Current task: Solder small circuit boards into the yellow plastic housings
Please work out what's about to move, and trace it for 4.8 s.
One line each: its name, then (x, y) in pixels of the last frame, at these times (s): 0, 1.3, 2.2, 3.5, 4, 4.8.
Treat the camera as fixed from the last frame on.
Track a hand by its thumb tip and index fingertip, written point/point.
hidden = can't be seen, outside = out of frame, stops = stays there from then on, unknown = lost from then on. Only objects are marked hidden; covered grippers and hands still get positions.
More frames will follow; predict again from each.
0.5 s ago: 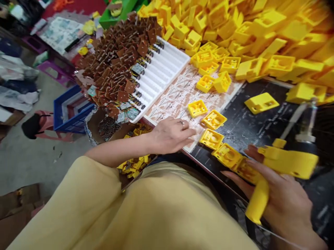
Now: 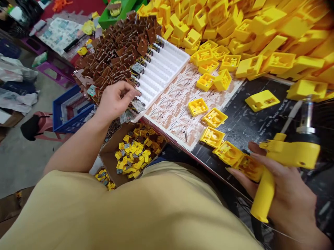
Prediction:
yellow soldering gun: (287, 156) (328, 204) (276, 182) (305, 153) (296, 153) (262, 180)
left hand: (141, 91)/(136, 96) (199, 133)/(200, 135) (205, 136)/(203, 139) (208, 139)/(203, 127) (213, 136)/(212, 138) (213, 134)/(210, 136)
right hand: (232, 165)/(252, 146) (326, 212)/outside (277, 199)/(291, 203) (250, 161)/(254, 154) (234, 162)/(249, 156) (259, 195)/(271, 201)

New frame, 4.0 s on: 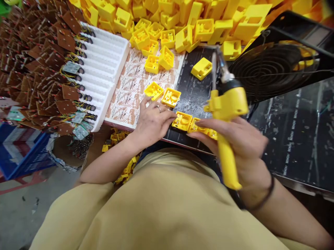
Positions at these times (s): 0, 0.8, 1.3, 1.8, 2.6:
yellow soldering gun: (228, 108) (216, 139) hidden hidden (208, 104)
left hand: (173, 116)/(175, 118) (174, 115)/(173, 117) (175, 115)/(175, 120) (108, 117)/(103, 113) (158, 116)/(164, 113)
right hand: (194, 133)/(199, 124) (217, 152)/(224, 153) unknown

